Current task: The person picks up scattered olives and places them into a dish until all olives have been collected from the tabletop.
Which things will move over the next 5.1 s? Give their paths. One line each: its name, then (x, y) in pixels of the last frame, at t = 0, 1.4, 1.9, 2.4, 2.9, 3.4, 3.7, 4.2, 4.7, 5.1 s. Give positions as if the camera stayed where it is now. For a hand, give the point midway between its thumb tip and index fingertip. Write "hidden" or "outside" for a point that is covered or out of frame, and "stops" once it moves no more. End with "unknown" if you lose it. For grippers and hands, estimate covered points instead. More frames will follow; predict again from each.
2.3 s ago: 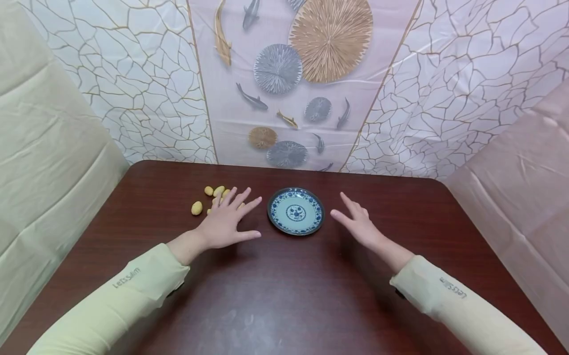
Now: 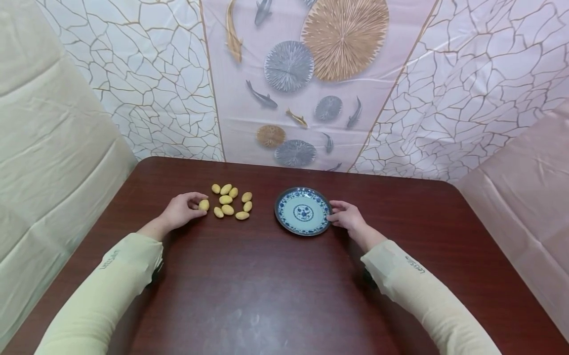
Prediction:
yellow olive: (204, 205) (240, 193) (263, 192) (287, 196) (300, 207) (310, 223) stops
left hand: (214, 205) (249, 193) (272, 192) (295, 198) (308, 208) (318, 223) (320, 225) (314, 213) (275, 191) (238, 190)

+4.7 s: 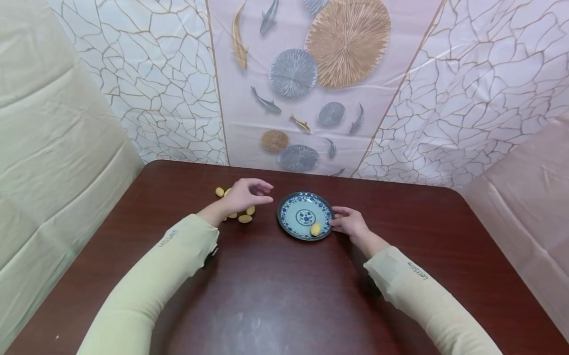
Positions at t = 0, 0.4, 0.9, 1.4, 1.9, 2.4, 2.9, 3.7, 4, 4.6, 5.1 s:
yellow olive: (222, 215) (222, 215) (222, 215) (222, 215) (223, 216) (221, 213) (228, 204) (256, 199) (272, 201) (295, 212) (305, 223)
left hand: (278, 194) (242, 194) (231, 209) (232, 214) (231, 216) (230, 212) (236, 202) (264, 198) (280, 202) (302, 211) (313, 223)

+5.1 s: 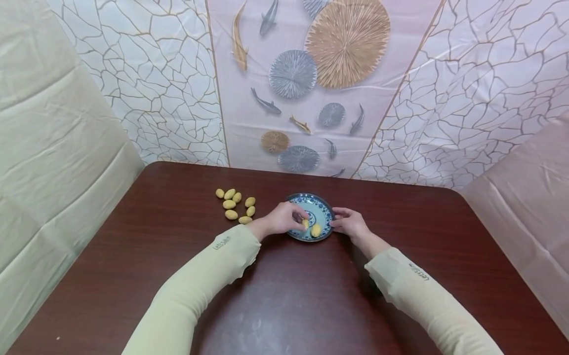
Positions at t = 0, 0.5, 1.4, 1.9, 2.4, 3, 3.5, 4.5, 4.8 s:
yellow olive: (231, 215) (231, 215) (231, 215) (231, 215) (231, 215) (232, 215) (232, 213) (256, 205) (266, 205)
left hand: (313, 224) (317, 229) (277, 193) (248, 202) (242, 212) (239, 215) (239, 213) (264, 206) (274, 206)

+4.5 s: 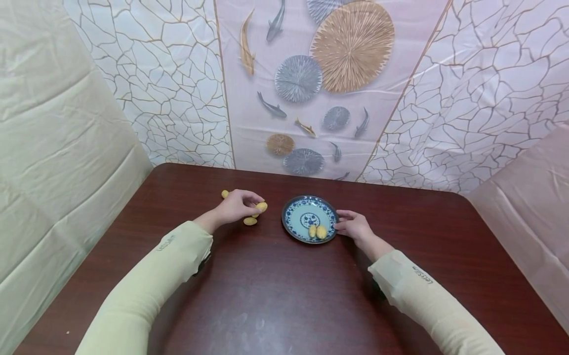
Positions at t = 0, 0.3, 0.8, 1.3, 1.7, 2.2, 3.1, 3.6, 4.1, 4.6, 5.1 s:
yellow olive: (261, 206) (271, 206) (292, 210) (303, 219) stops
left hand: (269, 207) (279, 207) (299, 211) (310, 220) (313, 224) (312, 221) (266, 193) (249, 194) (244, 202) stops

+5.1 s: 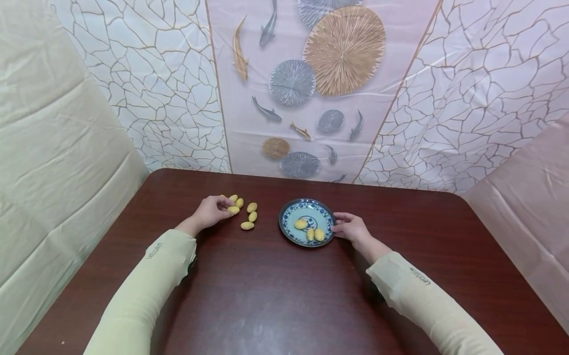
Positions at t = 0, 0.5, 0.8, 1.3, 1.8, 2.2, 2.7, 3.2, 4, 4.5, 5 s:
yellow olive: (233, 209) (234, 202) (238, 196) (255, 196) (275, 202) (289, 214) (296, 226) (299, 233) stops
left hand: (240, 209) (241, 202) (246, 196) (262, 197) (282, 203) (295, 214) (303, 226) (306, 232) (290, 209) (263, 204) (255, 218)

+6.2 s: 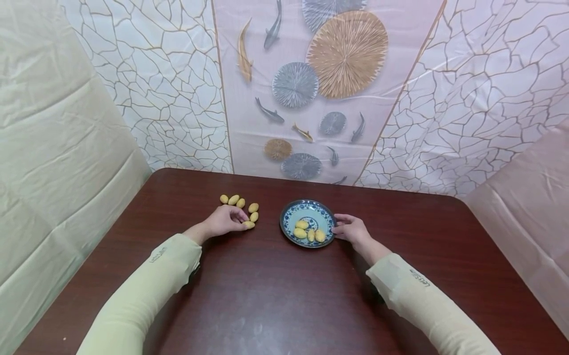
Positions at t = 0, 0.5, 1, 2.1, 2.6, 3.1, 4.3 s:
yellow olive: (249, 225) (250, 218) (258, 213) (286, 205) (294, 208) (295, 214) (297, 219)
left hand: (253, 225) (255, 219) (262, 213) (292, 205) (300, 208) (302, 215) (281, 194)

